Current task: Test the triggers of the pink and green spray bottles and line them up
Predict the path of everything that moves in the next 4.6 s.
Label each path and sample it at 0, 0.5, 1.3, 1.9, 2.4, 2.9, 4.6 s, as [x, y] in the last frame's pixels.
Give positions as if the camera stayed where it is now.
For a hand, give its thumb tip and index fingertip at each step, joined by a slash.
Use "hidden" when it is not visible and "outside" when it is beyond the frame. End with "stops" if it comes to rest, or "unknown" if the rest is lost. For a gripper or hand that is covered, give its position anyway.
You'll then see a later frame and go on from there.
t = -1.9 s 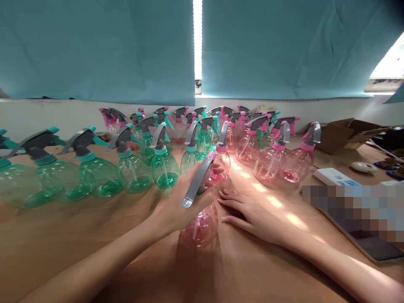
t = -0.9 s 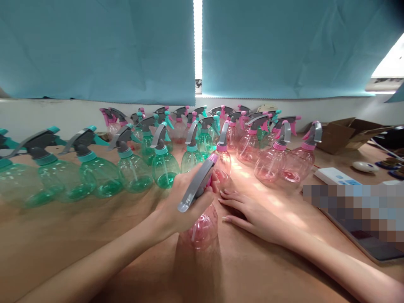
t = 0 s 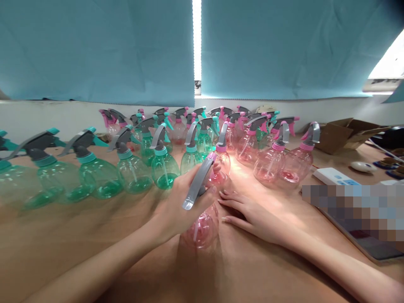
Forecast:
left hand: [213, 190]/[216, 183] [214, 189]/[217, 179] [213, 190]/[212, 192] [214, 190]/[219, 179] [213, 193]/[220, 168] [213, 190]/[220, 171] [213, 197]/[213, 190]

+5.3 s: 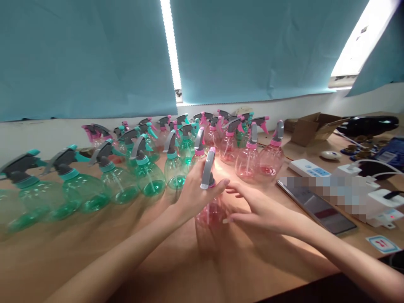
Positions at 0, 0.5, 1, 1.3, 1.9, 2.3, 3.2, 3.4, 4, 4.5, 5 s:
pink spray bottle: [210, 198] [233, 176] [227, 164] [225, 161] stops
pink spray bottle: [248, 157] [248, 157] [248, 157] [248, 157] [248, 157] [248, 156] [225, 195] [209, 199] [181, 209] [180, 212] [182, 213]
left hand: [228, 180]/[219, 163] [240, 166]/[225, 143] [216, 185]/[214, 179] [218, 193]/[217, 189] [224, 196]/[224, 193] [235, 195]/[236, 193] [238, 180]/[224, 158] [221, 176]/[214, 166] [183, 185]/[185, 180] [183, 189]/[180, 189] [193, 186]/[195, 172]
right hand: [228, 219]/[217, 185] [226, 185]/[231, 172] [220, 165]/[224, 155] [219, 162]/[222, 150] [251, 162]/[251, 156] [242, 155]/[250, 146] [216, 206]/[226, 185] [197, 217]/[208, 189] [206, 212]/[203, 199] [208, 219]/[205, 199] [208, 224]/[205, 196]

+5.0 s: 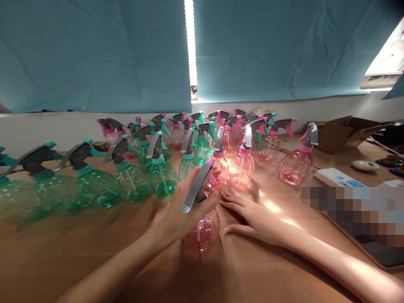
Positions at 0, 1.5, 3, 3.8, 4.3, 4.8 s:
left hand: [216, 191]/[218, 175] [213, 198]/[219, 179] [210, 197]/[216, 183] [211, 196]/[213, 188] [210, 196]/[210, 190] unknown

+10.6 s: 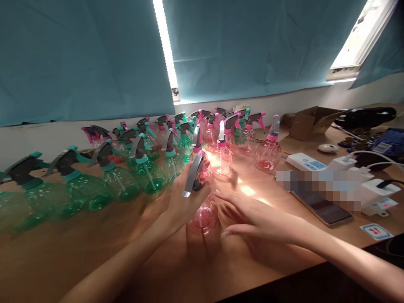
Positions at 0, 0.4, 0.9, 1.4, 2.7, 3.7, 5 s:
pink spray bottle: [201, 206] [218, 203] [249, 186] [250, 159] [243, 152] stops
pink spray bottle: [268, 151] [268, 151] [268, 151] [268, 151] [268, 151] [258, 170] [172, 225]
left hand: [206, 184]/[208, 172] [226, 179]/[226, 164] [266, 173]/[249, 149] [239, 188]/[238, 183] [250, 190]/[249, 186] [233, 190]/[229, 181] [172, 198]/[173, 197]
right hand: [227, 235]/[212, 192] [228, 230]/[220, 182] [241, 199]/[241, 180] [245, 167]/[248, 148] [269, 151]/[280, 137] [257, 167]/[259, 157] [202, 224]/[197, 199]

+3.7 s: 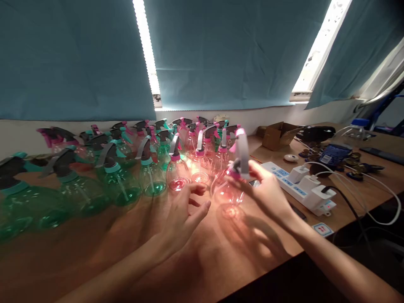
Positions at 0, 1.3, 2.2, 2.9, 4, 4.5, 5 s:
pink spray bottle: [230, 181] [139, 244] [150, 230] [151, 230] [149, 230] [146, 230] [146, 231]
left hand: [207, 201]/[205, 192] [142, 214]/[143, 213] [159, 200]/[161, 191] [158, 204]/[162, 190] [157, 205]/[155, 196] [155, 203]/[149, 202] [152, 202]/[152, 203]
right hand: [228, 179]/[231, 169] [176, 239]/[174, 212] [179, 253]/[171, 215] [177, 249]/[170, 216] [174, 240]/[169, 217] [177, 234]/[169, 217] [177, 235]/[169, 214]

